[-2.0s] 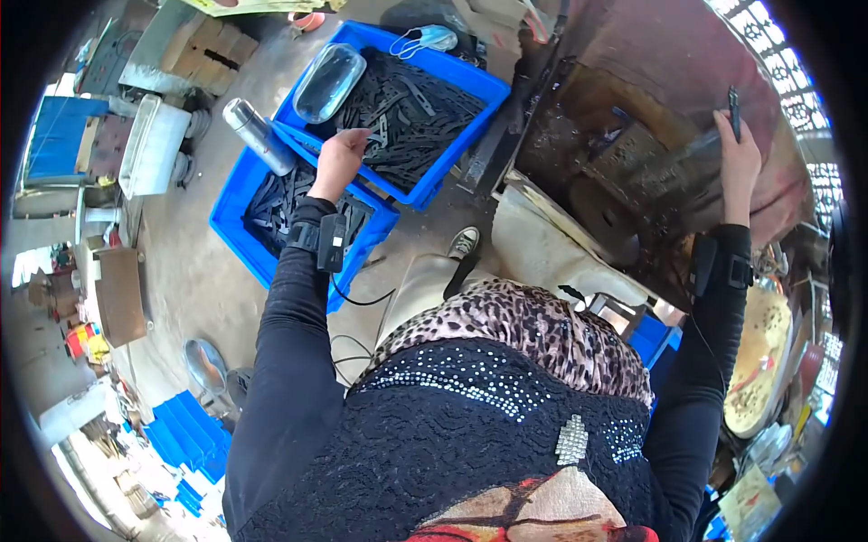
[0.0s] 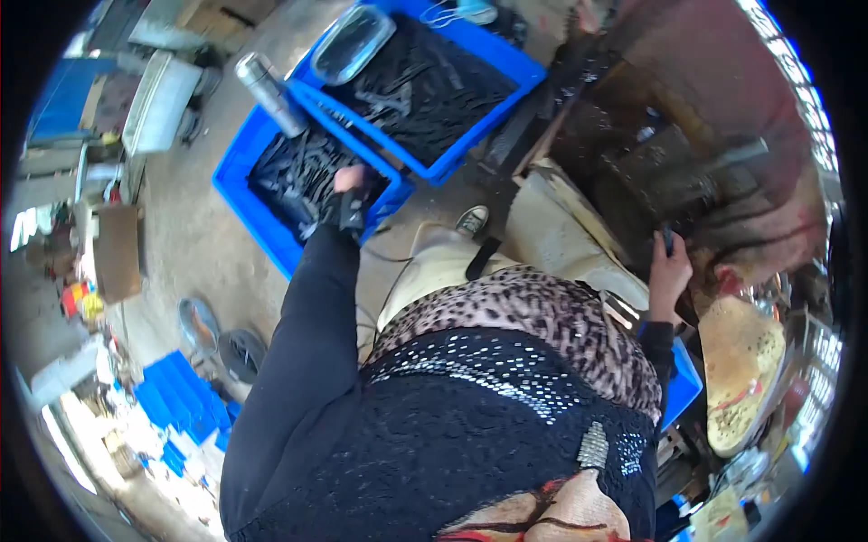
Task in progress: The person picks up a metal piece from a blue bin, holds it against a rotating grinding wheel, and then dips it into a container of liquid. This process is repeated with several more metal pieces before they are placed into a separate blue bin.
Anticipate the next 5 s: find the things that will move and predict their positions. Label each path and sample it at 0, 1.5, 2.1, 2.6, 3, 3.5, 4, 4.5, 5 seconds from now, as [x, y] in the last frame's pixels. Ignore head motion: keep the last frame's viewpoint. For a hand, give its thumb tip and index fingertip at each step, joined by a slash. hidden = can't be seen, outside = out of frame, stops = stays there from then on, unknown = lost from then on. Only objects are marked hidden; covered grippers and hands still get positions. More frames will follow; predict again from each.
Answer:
bunch of dark metal blades: [667, 241] [674, 209] [664, 200] [680, 219] [770, 142] [740, 130] stops
hinged metal clamp plate with lever handle: [665, 168] [665, 168] [665, 168] [665, 168] [679, 180] [672, 181] stops
flat dark metal blade: hidden [624, 145] [608, 144] [608, 146] [614, 169] [608, 174] hidden hidden hidden
left hand: [381, 178]/[376, 176] [586, 148]/[611, 155] [578, 144]/[588, 149] [588, 157]/[595, 158] [593, 177]/[596, 176] [595, 193]/[596, 193] [586, 187]/[590, 191] [586, 183]/[590, 185] [584, 181]/[588, 181]
right hand: [662, 239]/[670, 238] [655, 219]/[654, 210] [650, 203]/[645, 206] [670, 217]/[663, 229] [759, 143]/[761, 152] [733, 136]/[743, 140] stops

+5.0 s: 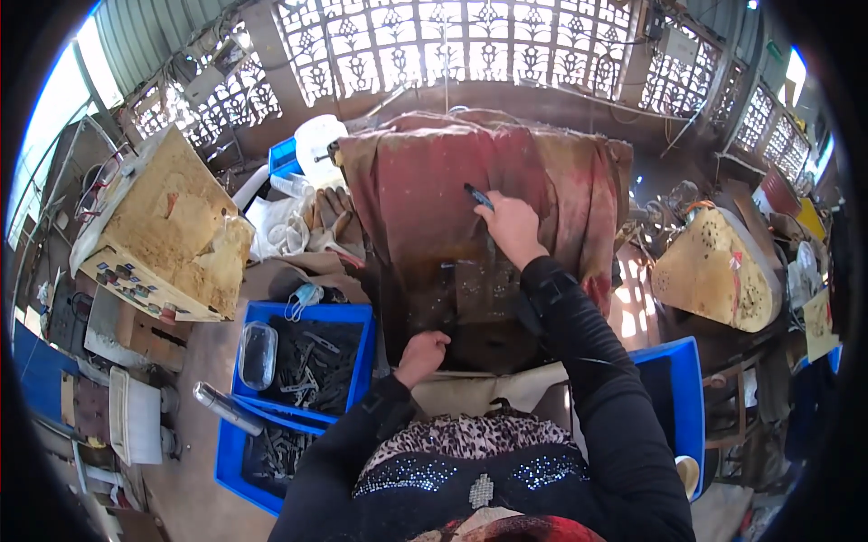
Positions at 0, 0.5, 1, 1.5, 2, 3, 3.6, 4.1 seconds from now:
bunch of dark metal blades: [479, 198] [480, 197] [478, 198] [481, 197] [478, 200] [503, 382] [517, 398] [527, 322]
hinged metal clamp plate with lever handle: [486, 287] [487, 286] [488, 286] [489, 286] [487, 288] [502, 332] [502, 345] [503, 354]
flat dark metal blade: hidden [448, 328] [451, 328] [451, 328] [450, 331] [451, 309] [471, 312] [492, 315]
left hand: [442, 345]/[447, 341] [441, 344]/[447, 341] [441, 346]/[447, 343] [444, 346]/[450, 344] [440, 350]/[448, 347] [439, 312]/[443, 306] [448, 329]/[442, 330] [488, 329]/[480, 332]
right hand: [479, 209]/[493, 206] [478, 209]/[490, 204] [478, 210]/[489, 205] [479, 210]/[489, 203] [477, 211]/[488, 206] [508, 386]/[512, 372] [512, 410]/[512, 397] [520, 315]/[519, 308]

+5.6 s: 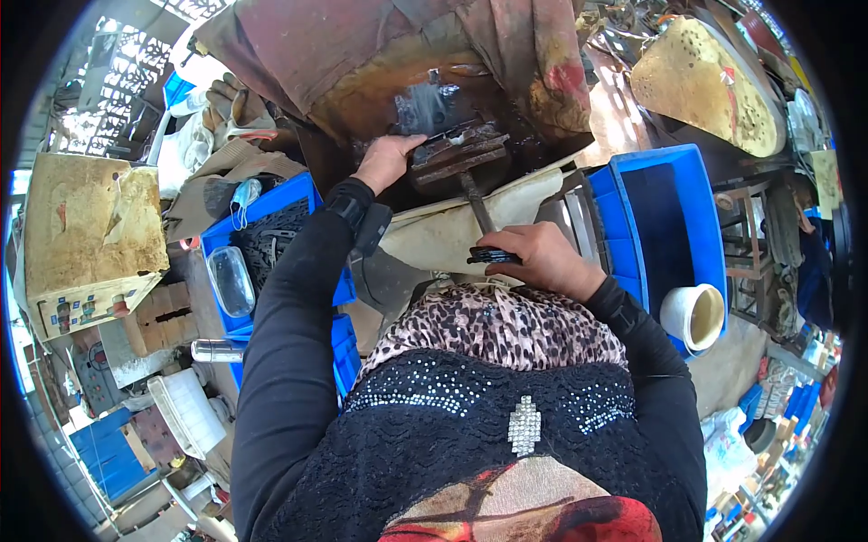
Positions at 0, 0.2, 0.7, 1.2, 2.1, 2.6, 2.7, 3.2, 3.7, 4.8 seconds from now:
bunch of dark metal blades: [494, 255] [485, 258] [476, 241] [456, 3] [523, 40] [556, 161] [565, 164] [583, 201] hidden [589, 208]
hinged metal clamp plate with lever handle: [461, 160] [462, 159] [472, 151] [471, 104] [385, 106] stops
left hand: [404, 152]/[426, 137] [399, 154]/[420, 142] [378, 168]/[382, 137] [427, 184]/[428, 164] [470, 159]/[470, 146] [563, 144]/[573, 147] [572, 155]/[580, 156] [564, 180]/[572, 172] [466, 140]/[469, 117] [582, 188]/[587, 194]
right hand: [494, 273]/[486, 245] [493, 272]/[490, 251] [492, 249]/[488, 229] [442, 26]/[458, 15] [512, 65]/[505, 60] [539, 179]/[538, 151] [554, 190]/[557, 161] [584, 226]/[592, 211] [622, 280]/[620, 285] [581, 225]/[593, 207]

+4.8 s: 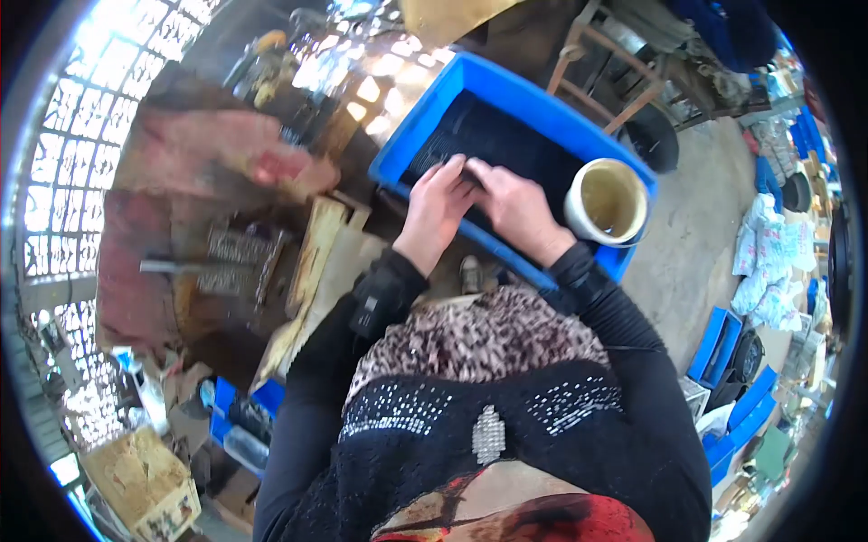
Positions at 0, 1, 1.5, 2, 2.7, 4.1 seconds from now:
bunch of dark metal blades: [469, 178] [564, 196] [591, 203] [600, 187] [496, 118] hidden
left hand: [448, 166]/[458, 166] [452, 148]/[439, 126] [301, 182]/[296, 160] [290, 212]/[277, 195] [306, 226]/[292, 207] [333, 240]/[323, 218]
right hand: [475, 199]/[472, 173] [523, 184]/[533, 187] [602, 216]/[604, 221] [598, 203]/[601, 214] [496, 120]/[492, 129] [489, 134]/[498, 137]

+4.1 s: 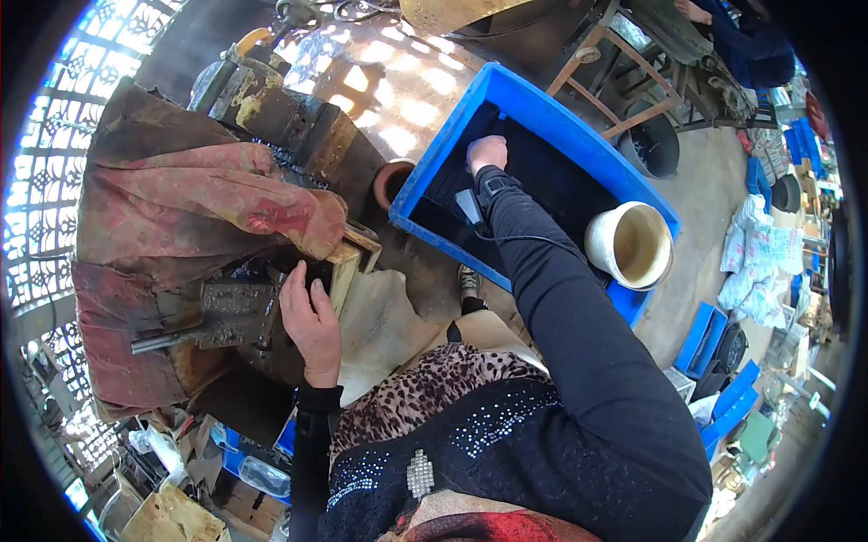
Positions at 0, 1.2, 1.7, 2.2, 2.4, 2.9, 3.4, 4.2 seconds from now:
left hand: [313, 284]/[302, 263] [307, 281]/[297, 264] [296, 278]/[286, 264] [295, 273]/[287, 263] [296, 275]/[287, 266] [250, 363]/[238, 355] [265, 383]/[259, 374] [270, 382]/[258, 367]
right hand: [476, 143]/[486, 145] [487, 138]/[507, 145] [469, 126]/[480, 148] [476, 117]/[475, 141] [466, 93]/[466, 119] [173, 219]/[183, 200] [138, 312]/[141, 273] [140, 313]/[145, 278]

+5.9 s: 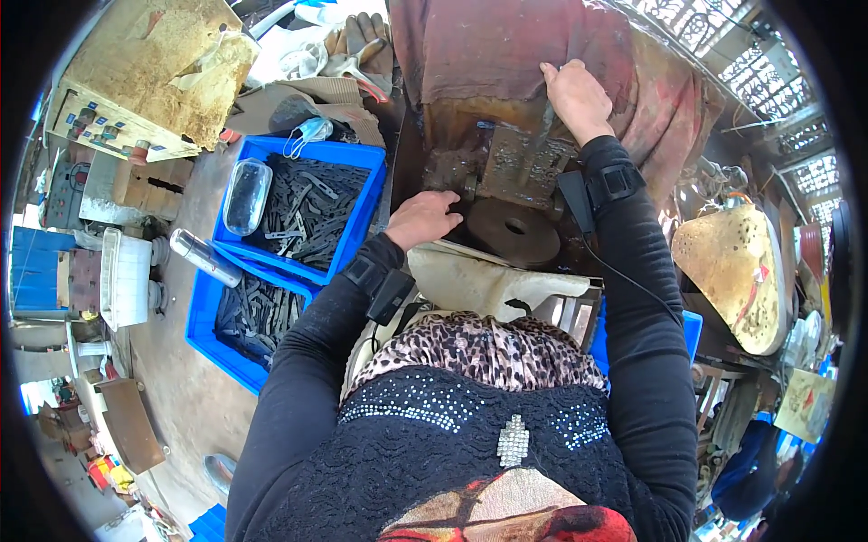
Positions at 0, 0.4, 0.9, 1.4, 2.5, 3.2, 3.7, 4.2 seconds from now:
hinged metal clamp plate with lever handle: [528, 165] [531, 166] [528, 169] [526, 177] [531, 226] [484, 247] stops
flat dark metal blade: hidden hidden hidden hidden hidden [539, 229] [555, 238] [575, 249]
right hand: [543, 65]/[572, 79] [544, 65]/[573, 78] [547, 62]/[573, 73] [553, 103]/[572, 108] [522, 321]/[523, 286] [529, 239]/[521, 233] [545, 241]/[540, 236] [564, 251]/[564, 246]

